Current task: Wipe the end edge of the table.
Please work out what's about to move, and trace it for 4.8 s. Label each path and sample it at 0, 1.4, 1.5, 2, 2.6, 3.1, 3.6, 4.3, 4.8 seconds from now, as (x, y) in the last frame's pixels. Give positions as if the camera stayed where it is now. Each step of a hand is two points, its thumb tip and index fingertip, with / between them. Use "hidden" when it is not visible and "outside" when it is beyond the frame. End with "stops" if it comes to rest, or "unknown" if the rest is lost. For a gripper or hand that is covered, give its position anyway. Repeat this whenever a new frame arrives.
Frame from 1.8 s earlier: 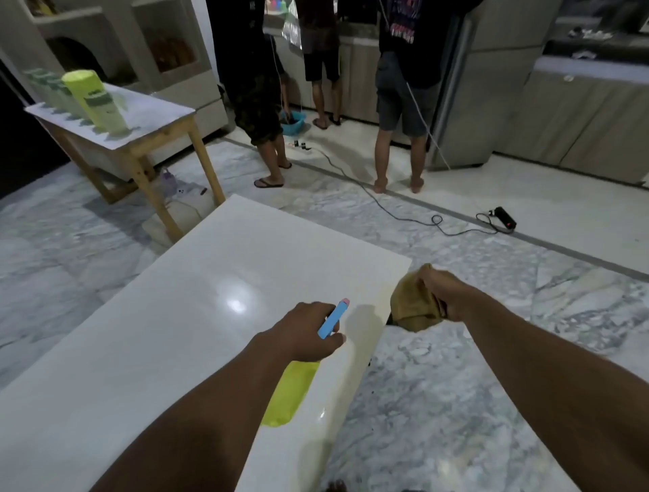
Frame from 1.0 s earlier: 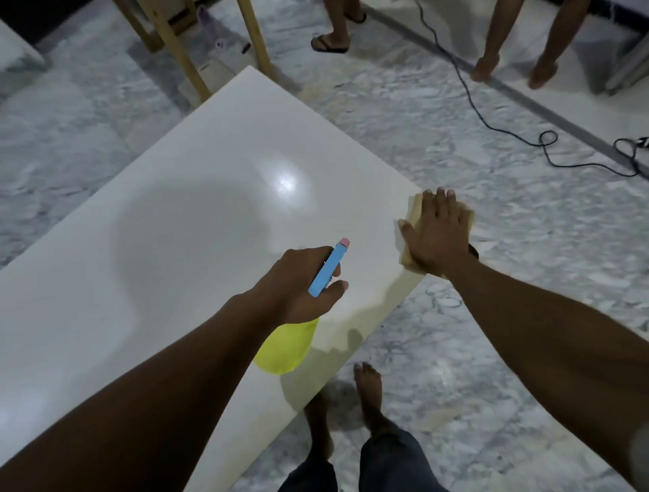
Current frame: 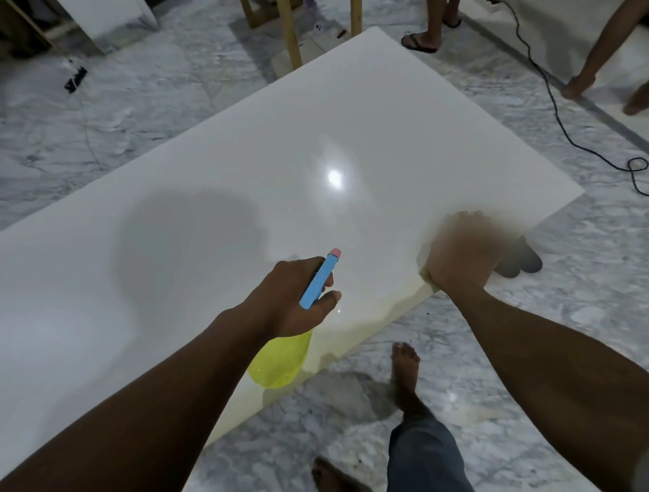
yellow spray bottle with blue head: (286, 345) outside outside outside outside outside outside outside outside
tan cleaning cloth: (461, 254) (247, 392) (240, 401) outside outside outside outside outside outside
left hand: (339, 290)/(325, 286) outside outside outside outside outside outside outside outside
right hand: (444, 241)/(468, 220) (229, 386)/(261, 357) (218, 394)/(250, 364) outside/(77, 467) outside outside outside outside outside

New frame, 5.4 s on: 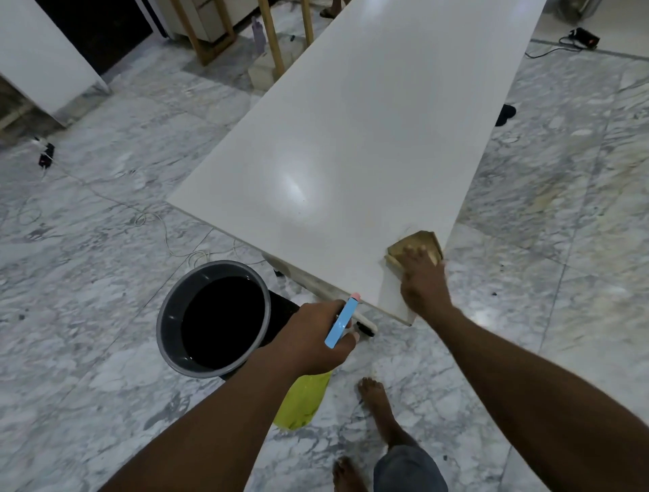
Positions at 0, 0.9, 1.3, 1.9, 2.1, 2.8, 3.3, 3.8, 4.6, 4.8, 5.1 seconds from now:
yellow spray bottle with blue head: (307, 383) (383, 299) (553, 134) (566, 11) outside outside outside outside (476, 106) (456, 126) (424, 155)
tan cleaning cloth: (416, 256) (490, 245) (636, 64) outside outside outside outside (532, 17) (494, 100) (488, 112) (477, 137)
left hand: (354, 330)/(342, 329) (444, 253)/(426, 252) (612, 90)/(598, 91) outside outside outside outside outside (483, 72)/(478, 74) (466, 91)/(461, 91) (438, 119)/(435, 119)
right hand: (411, 279)/(396, 262) (536, 216)/(486, 221) outside/(617, 43) outside outside outside outside (533, 18)/(537, 10) (497, 100)/(504, 89) (490, 112)/(499, 100) (479, 140)/(488, 124)

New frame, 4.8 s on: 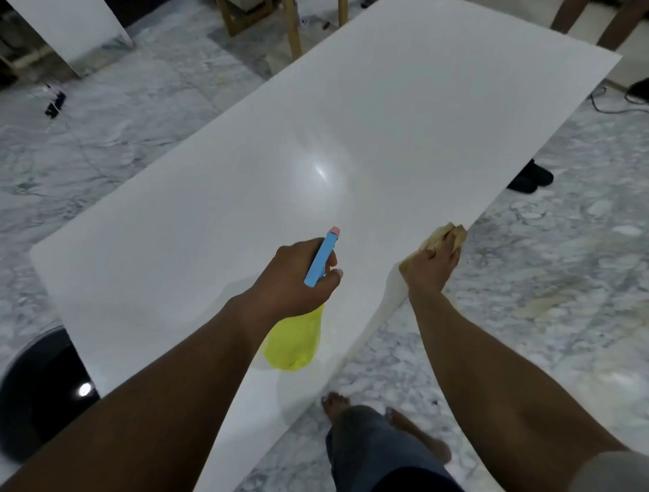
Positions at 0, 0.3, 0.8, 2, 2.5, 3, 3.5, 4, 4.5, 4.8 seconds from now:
yellow spray bottle with blue head: (297, 327) (230, 362) outside outside outside outside outside outside outside (12, 105)
tan cleaning cloth: (434, 246) (402, 280) (290, 404) (118, 455) outside outside outside outside (17, 173) (40, 193)
left hand: (339, 268)/(331, 268) (281, 304)/(273, 305) (139, 465)/(129, 463) outside outside outside outside outside outside (7, 111)/(26, 106)
right hand: (434, 249)/(454, 233) (400, 288)/(423, 267) (285, 414)/(310, 390) (97, 485)/(126, 443) outside outside outside outside (13, 166)/(28, 170) (39, 187)/(54, 188)

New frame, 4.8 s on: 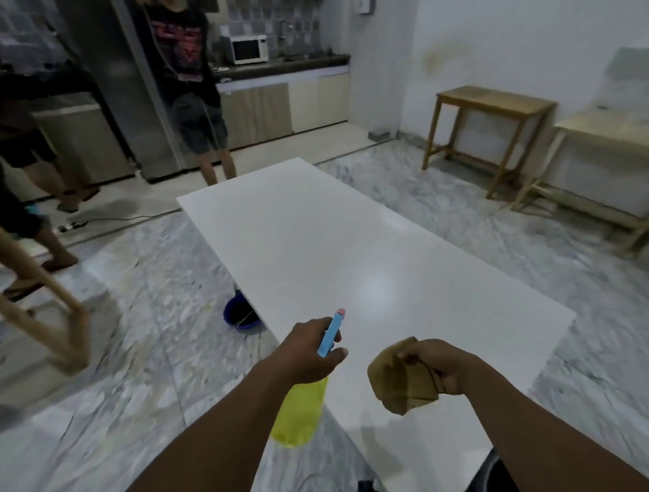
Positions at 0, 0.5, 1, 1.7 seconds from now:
yellow spray bottle with blue head: (303, 396) (344, 314) (366, 314) (376, 329)
tan cleaning cloth: (403, 376) (428, 319) (445, 336) (435, 357)
left hand: (347, 348)/(337, 339) (387, 286)/(380, 277) (410, 294)/(409, 285) (412, 317)/(408, 305)
right hand: (406, 357)/(397, 362) (426, 306)/(425, 309) (450, 322)/(446, 325) (425, 369)/(431, 351)

